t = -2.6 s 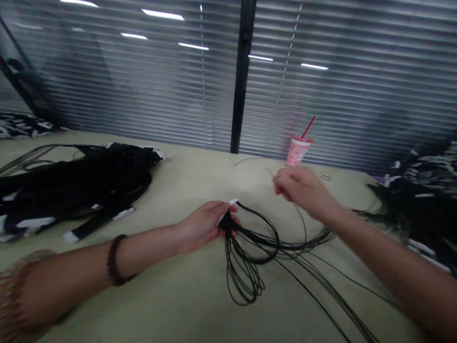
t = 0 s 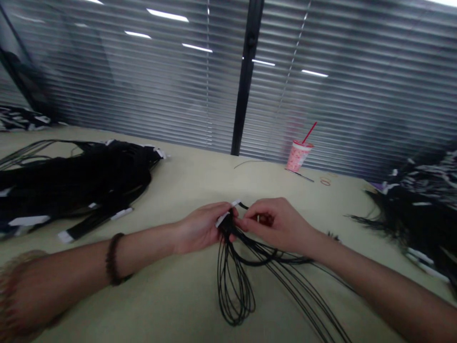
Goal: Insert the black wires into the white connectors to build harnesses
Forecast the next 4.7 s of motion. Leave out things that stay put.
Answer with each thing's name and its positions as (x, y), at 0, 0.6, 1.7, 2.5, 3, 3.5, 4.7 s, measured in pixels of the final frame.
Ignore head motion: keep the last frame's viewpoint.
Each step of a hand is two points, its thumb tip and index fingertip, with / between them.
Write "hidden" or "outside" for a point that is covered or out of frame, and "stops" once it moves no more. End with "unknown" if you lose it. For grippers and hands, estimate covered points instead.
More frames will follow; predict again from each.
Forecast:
left hand: (233, 206)/(240, 216) (236, 210)/(242, 220) (234, 205)/(237, 223) (235, 206)/(240, 224) (235, 207)/(240, 224) (239, 210)/(240, 231) (233, 202)/(239, 217)
right hand: (248, 224)/(246, 229) (276, 199)/(271, 200) (243, 221)/(245, 229) (245, 221)/(247, 230) (244, 224)/(247, 232) (245, 220)/(248, 229) (256, 210)/(263, 210)

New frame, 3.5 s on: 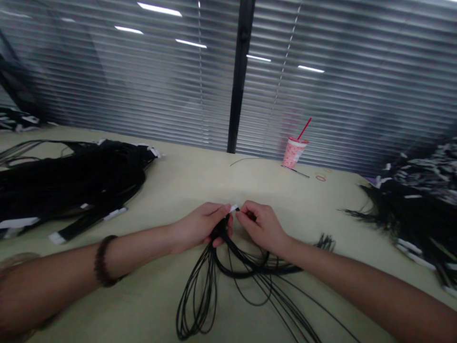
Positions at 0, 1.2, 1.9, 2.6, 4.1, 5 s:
black wire harness with white connectors: (225, 237) (226, 233) (224, 229) (227, 230) (224, 233) (222, 221)
left hand: (233, 206)/(234, 227) (226, 199)/(232, 213) (226, 201)/(233, 214) (227, 200)/(231, 217) (224, 197)/(228, 215) (215, 186)/(225, 205)
right hand: (239, 215)/(242, 224) (250, 206)/(258, 206) (240, 223)/(244, 228) (240, 231)/(243, 231) (237, 230)/(238, 229) (230, 230)/(235, 242)

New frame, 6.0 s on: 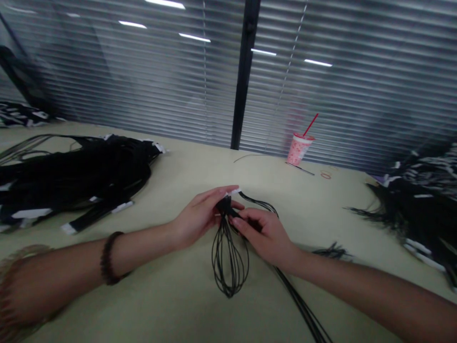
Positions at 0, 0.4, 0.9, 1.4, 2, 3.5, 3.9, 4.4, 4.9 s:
black wire harness with white connectors: (228, 213) (229, 222) (231, 226) (231, 226) (230, 217) (228, 222) (228, 222) (229, 223) (228, 226)
left hand: (226, 192)/(238, 188) (233, 198)/(244, 192) (229, 199)/(244, 191) (232, 201)/(245, 191) (225, 191)/(235, 188) (231, 200)/(241, 200) (232, 200)/(241, 200) (232, 201)/(242, 200) (234, 201)/(246, 201)
right hand: (237, 221)/(239, 234) (231, 233)/(239, 242) (237, 218)/(234, 226) (240, 224)/(238, 225) (325, 134)/(319, 130) (242, 216)/(245, 222) (244, 216)/(248, 223) (246, 217)/(250, 224) (245, 215)/(245, 219)

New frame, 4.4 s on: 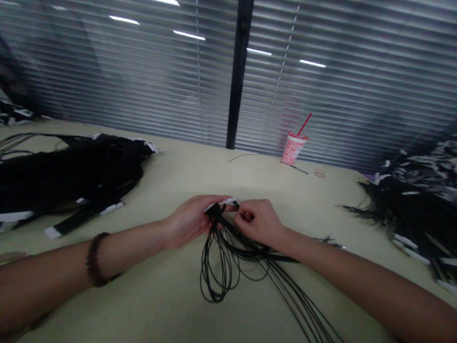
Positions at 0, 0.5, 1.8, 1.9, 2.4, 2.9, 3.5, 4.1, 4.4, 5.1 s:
left hand: (225, 200)/(235, 200) (227, 201)/(239, 200) (222, 196)/(237, 190) (221, 195)/(235, 188) (221, 194)/(234, 186) (220, 191)/(231, 182) (220, 191)/(230, 184) (222, 194)/(236, 191) (220, 197)/(236, 196) (223, 202)/(236, 196)
right hand: (240, 216)/(244, 223) (239, 215)/(239, 218) (250, 198)/(252, 196) (250, 197)/(254, 198) (251, 188)/(251, 189) (247, 200)/(248, 194) (247, 205)/(248, 204) (231, 219)/(234, 211) (223, 223)/(230, 222) (260, 189)/(252, 191)

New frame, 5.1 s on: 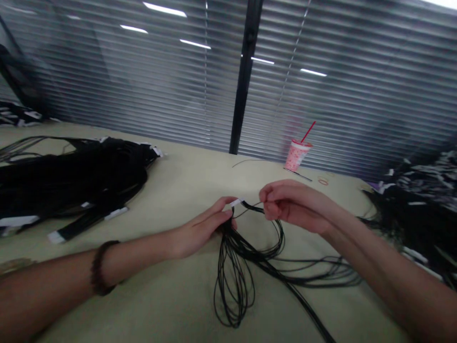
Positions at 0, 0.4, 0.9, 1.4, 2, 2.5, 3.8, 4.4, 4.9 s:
black wire harness with white connectors: (231, 236) (231, 232) (229, 227) (225, 230) (224, 231) (223, 241) (223, 241) (219, 224) (219, 226)
left hand: (230, 210)/(241, 203) (230, 205)/(240, 208) (226, 199)/(232, 209) (229, 202)/(232, 216) (229, 201)/(232, 215) (236, 210)/(235, 231) (237, 211)/(235, 231) (223, 192)/(221, 210) (222, 192)/(223, 209)
right hand: (269, 199)/(261, 200) (343, 129)/(338, 129) (314, 143)/(308, 150) (243, 222)/(246, 229) (242, 224)/(245, 231) (240, 226)/(241, 232) (241, 223)/(245, 221) (252, 211)/(254, 211) (257, 211)/(253, 207)

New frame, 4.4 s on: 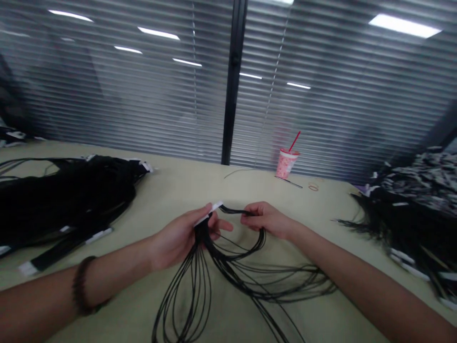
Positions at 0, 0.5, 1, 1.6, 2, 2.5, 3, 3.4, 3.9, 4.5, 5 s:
black wire harness with white connectors: (208, 240) (209, 243) (208, 252) (205, 257) (205, 255) (210, 255) (208, 244) (208, 240) (201, 244) (209, 238) (209, 245)
left hand: (211, 207)/(210, 226) (211, 206)/(212, 224) (216, 210)/(216, 230) (217, 214)/(214, 236) (217, 213)/(215, 233) (220, 214)/(218, 236) (219, 210)/(218, 233) (213, 203)/(211, 225) (210, 203)/(207, 225) (212, 206)/(216, 225) (215, 212)/(214, 234)
right hand: (242, 224)/(245, 224) (247, 223)/(244, 219) (246, 222)/(243, 215) (245, 207)/(252, 212) (247, 203)/(249, 211) (256, 201)/(258, 203) (259, 194)/(266, 198) (253, 196)/(259, 199) (241, 218)/(242, 215) (218, 251)/(226, 264) (216, 239)/(220, 257)

